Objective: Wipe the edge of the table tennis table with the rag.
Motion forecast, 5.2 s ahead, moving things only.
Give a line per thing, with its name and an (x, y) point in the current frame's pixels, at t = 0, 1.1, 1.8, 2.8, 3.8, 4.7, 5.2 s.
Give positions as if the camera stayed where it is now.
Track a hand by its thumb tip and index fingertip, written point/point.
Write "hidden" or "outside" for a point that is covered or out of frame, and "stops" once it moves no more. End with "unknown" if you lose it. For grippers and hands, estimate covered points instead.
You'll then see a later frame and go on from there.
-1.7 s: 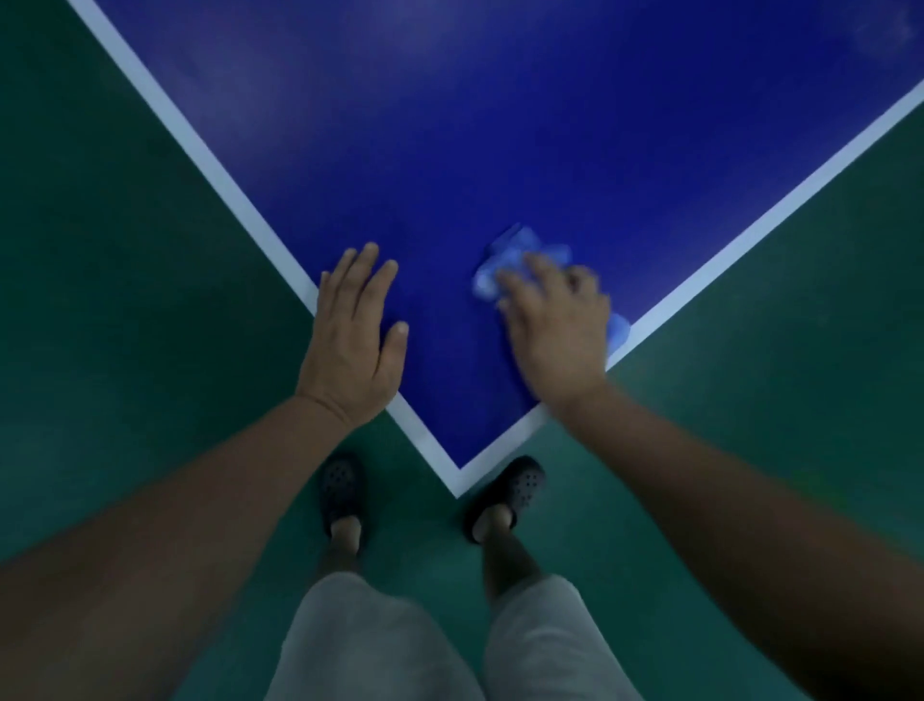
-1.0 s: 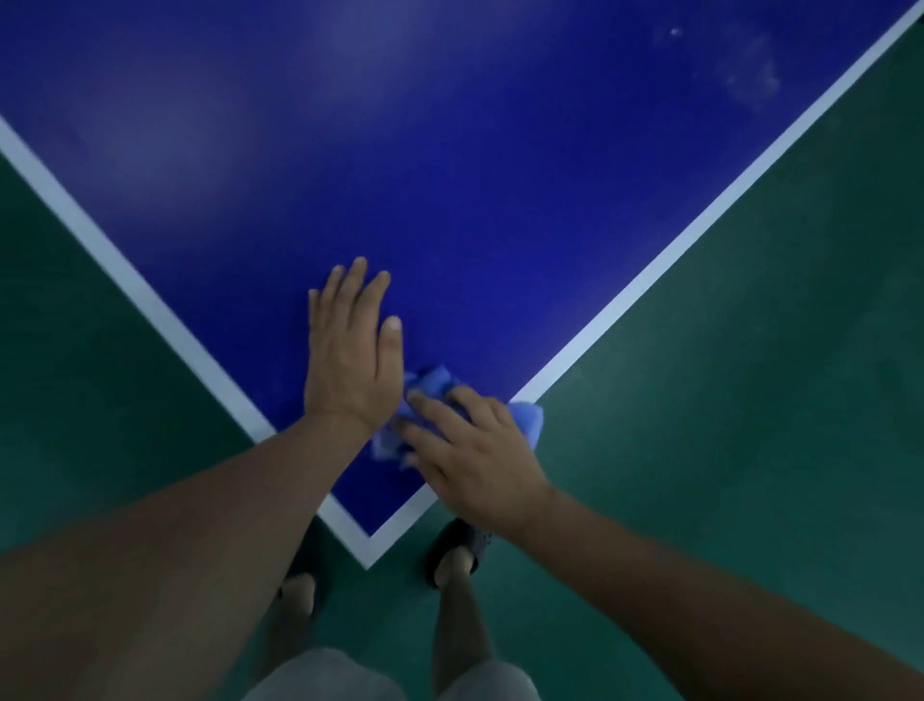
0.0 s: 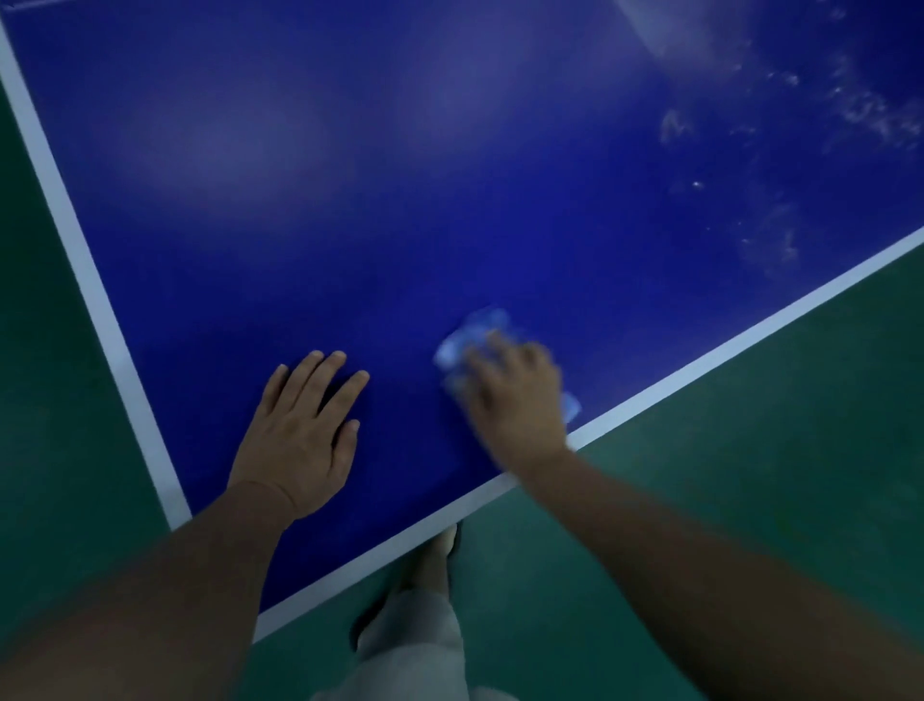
light blue rag: (498, 371) (633, 300) (667, 106) (646, 89) (824, 272) (692, 335) (682, 309)
left hand: (349, 420)/(351, 377) (571, 296)/(552, 266) (586, 177)/(556, 160) (586, 174)/(555, 160) (628, 297)/(595, 277) (629, 293)/(595, 276) (622, 297)/(592, 284)
right hand: (465, 369)/(474, 350) (615, 318)/(599, 298) (655, 105)/(643, 89) (627, 100)/(607, 97) (807, 256)/(802, 242) (676, 349)/(649, 335) (664, 326)/(639, 314)

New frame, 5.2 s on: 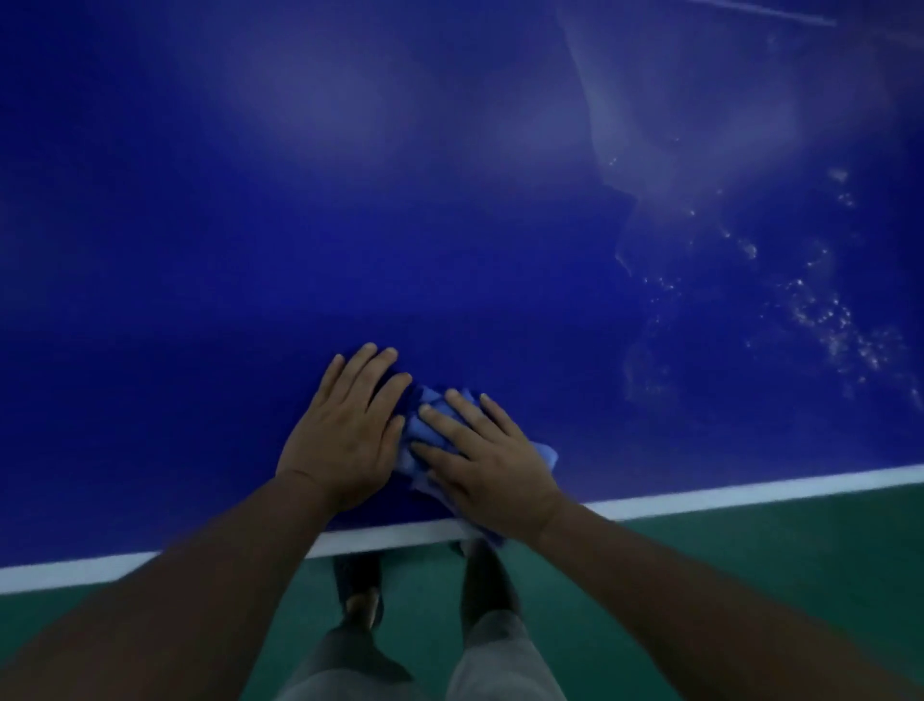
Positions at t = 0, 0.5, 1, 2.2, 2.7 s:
light blue rag: (465, 454) (524, 287) (544, 200) (530, 17) (470, 18)
left hand: (397, 412)/(393, 381) (451, 222)/(432, 208) (471, 135)/(446, 113) (479, 112)/(463, 79) (477, 116)/(463, 92)
right hand: (430, 465)/(419, 438) (498, 299)/(485, 283) (523, 211)/(509, 205) outside outside

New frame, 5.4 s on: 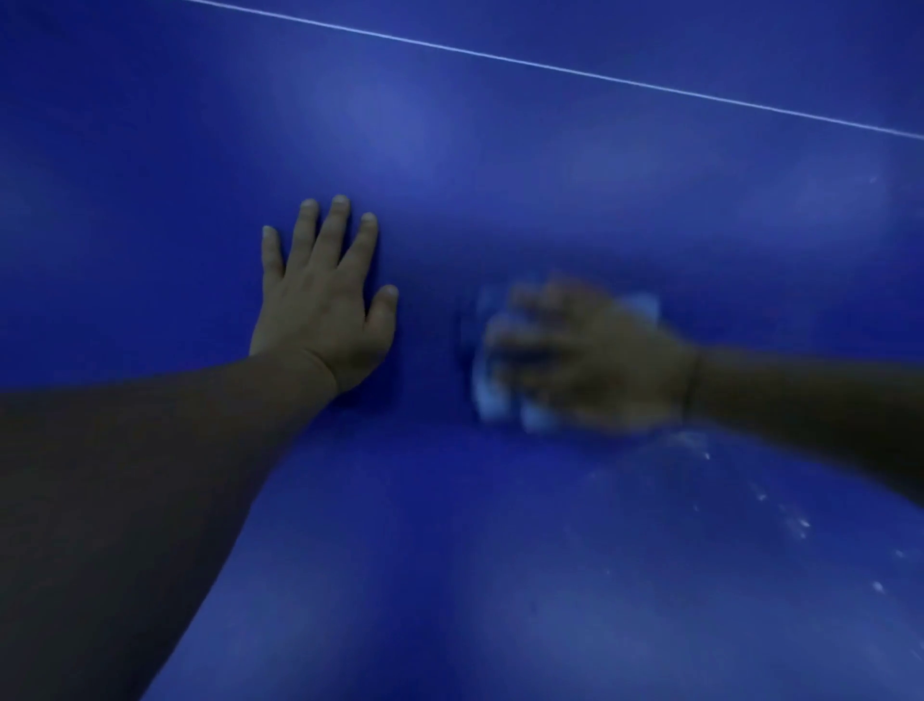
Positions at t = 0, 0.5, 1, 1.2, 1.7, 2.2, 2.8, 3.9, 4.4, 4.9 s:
light blue rag: hidden hidden (555, 225) (460, 329) (433, 489) outside outside outside (479, 369) (410, 438)
left hand: (388, 283)/(359, 216) (335, 489)/(297, 410) (330, 488)/(302, 408) (327, 488)/(299, 408) (321, 502)/(304, 407) outside/(416, 602) outside/(418, 609) (375, 689)/(398, 584) (343, 604)/(330, 519) outside

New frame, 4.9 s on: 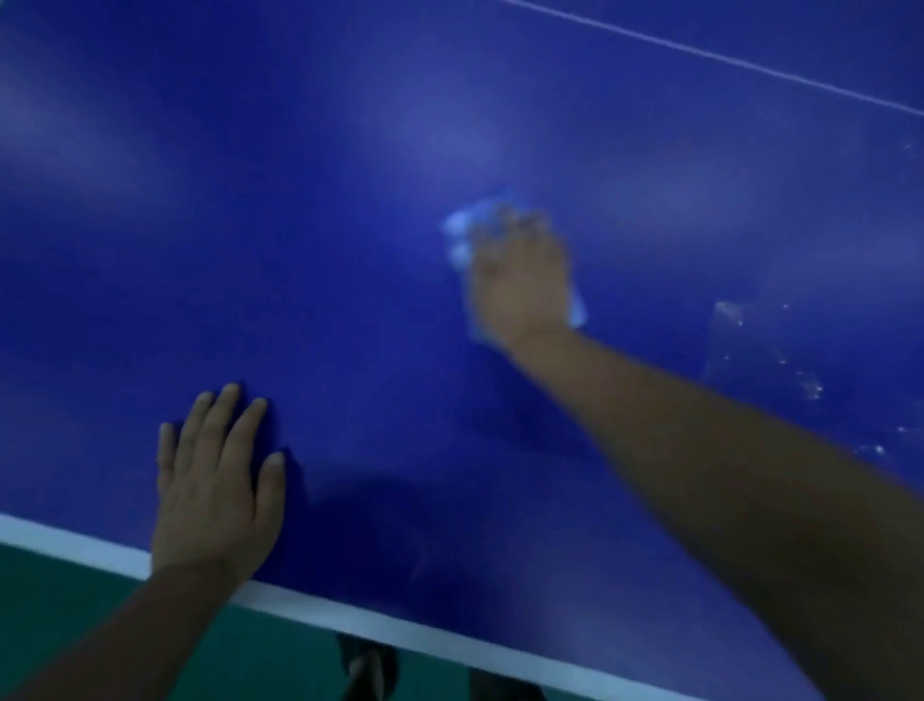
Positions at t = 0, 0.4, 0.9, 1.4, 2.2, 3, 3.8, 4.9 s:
light blue rag: (510, 269) (416, 474) (390, 456) (540, 587) (732, 476) (791, 543) (617, 602) (506, 619)
left hand: (270, 449)/(249, 402) (271, 453)/(255, 404) (253, 462)/(221, 393) (366, 574)/(376, 504) (555, 515)/(542, 458) (551, 511)/(537, 456) (560, 531)/(541, 470) (450, 575)/(440, 504)
right hand: (488, 253)/(491, 227) (391, 490)/(385, 448) (352, 449)/(365, 402) (508, 552)/(530, 516) (715, 459)/(714, 424) (761, 511)/(777, 477) (582, 597)/(594, 549) (477, 648)/(455, 595)

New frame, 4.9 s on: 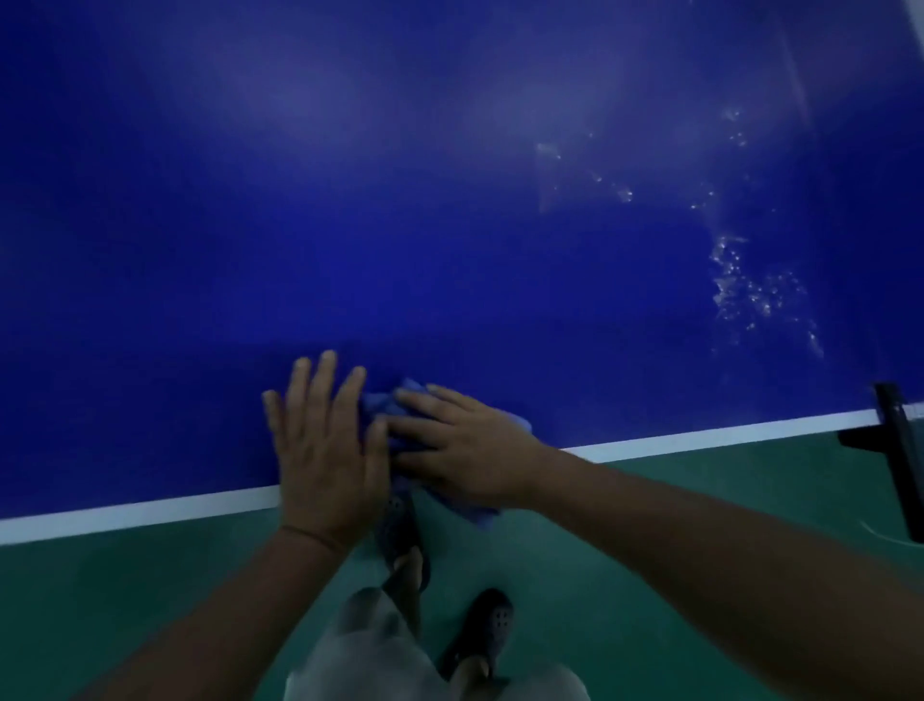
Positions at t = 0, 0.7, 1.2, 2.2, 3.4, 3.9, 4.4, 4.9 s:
light blue rag: (440, 445) (476, 345) (501, 414) (531, 343) (615, 138) (519, 211) (511, 142) (479, 113)
left hand: (373, 414)/(349, 369) (324, 426)/(284, 385) (324, 429)/(291, 383) (455, 341)/(442, 297) (466, 262)/(437, 229) (459, 181)/(428, 155) (468, 143)/(429, 120) (465, 128)/(416, 103)
right hand: (424, 474)/(393, 444) (444, 345)/(424, 312) (474, 418)/(468, 382) (504, 348)/(496, 321) (585, 142)/(575, 121) (501, 243)/(472, 228) (495, 161)/(470, 149) (460, 136)/(431, 123)

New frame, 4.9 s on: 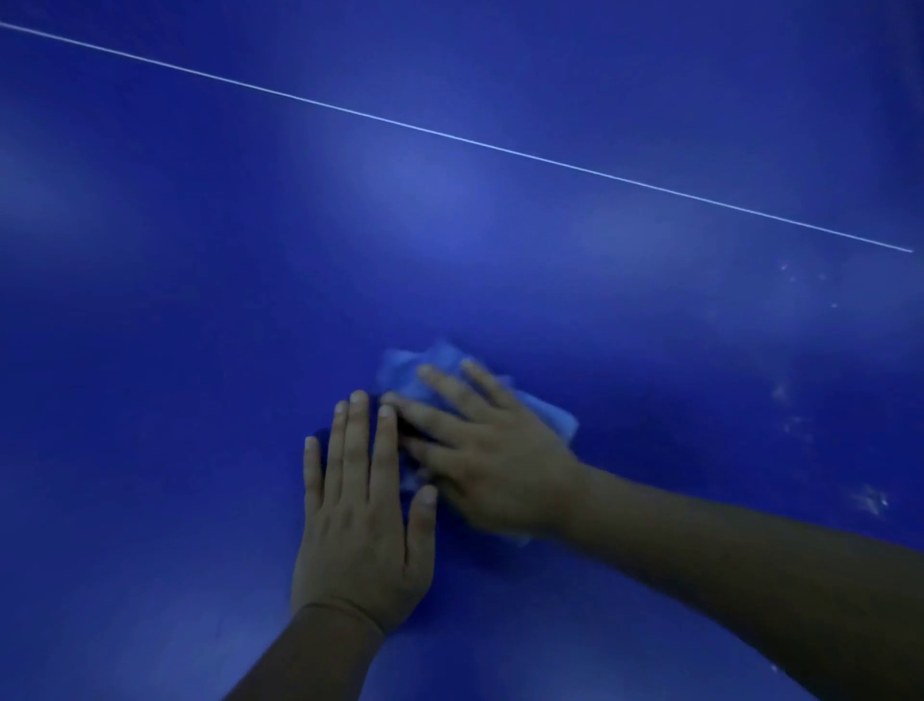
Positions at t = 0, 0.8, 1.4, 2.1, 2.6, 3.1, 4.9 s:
light blue rag: (469, 425) (484, 267) (609, 267) (759, 258) (802, 221) (778, 273) (741, 396)
left hand: (422, 475)/(377, 407) (425, 481)/(411, 417) (604, 378)/(567, 315) (604, 379)/(583, 327) (601, 379)/(580, 327) (606, 381)/(580, 326) (521, 485)/(509, 411)
right hand: (426, 462)/(401, 420) (445, 263)/(445, 239) (593, 245)/(583, 222) (743, 226)/(745, 213) (782, 212)/(771, 189) (745, 268)/(724, 243) (697, 407)/(676, 372)

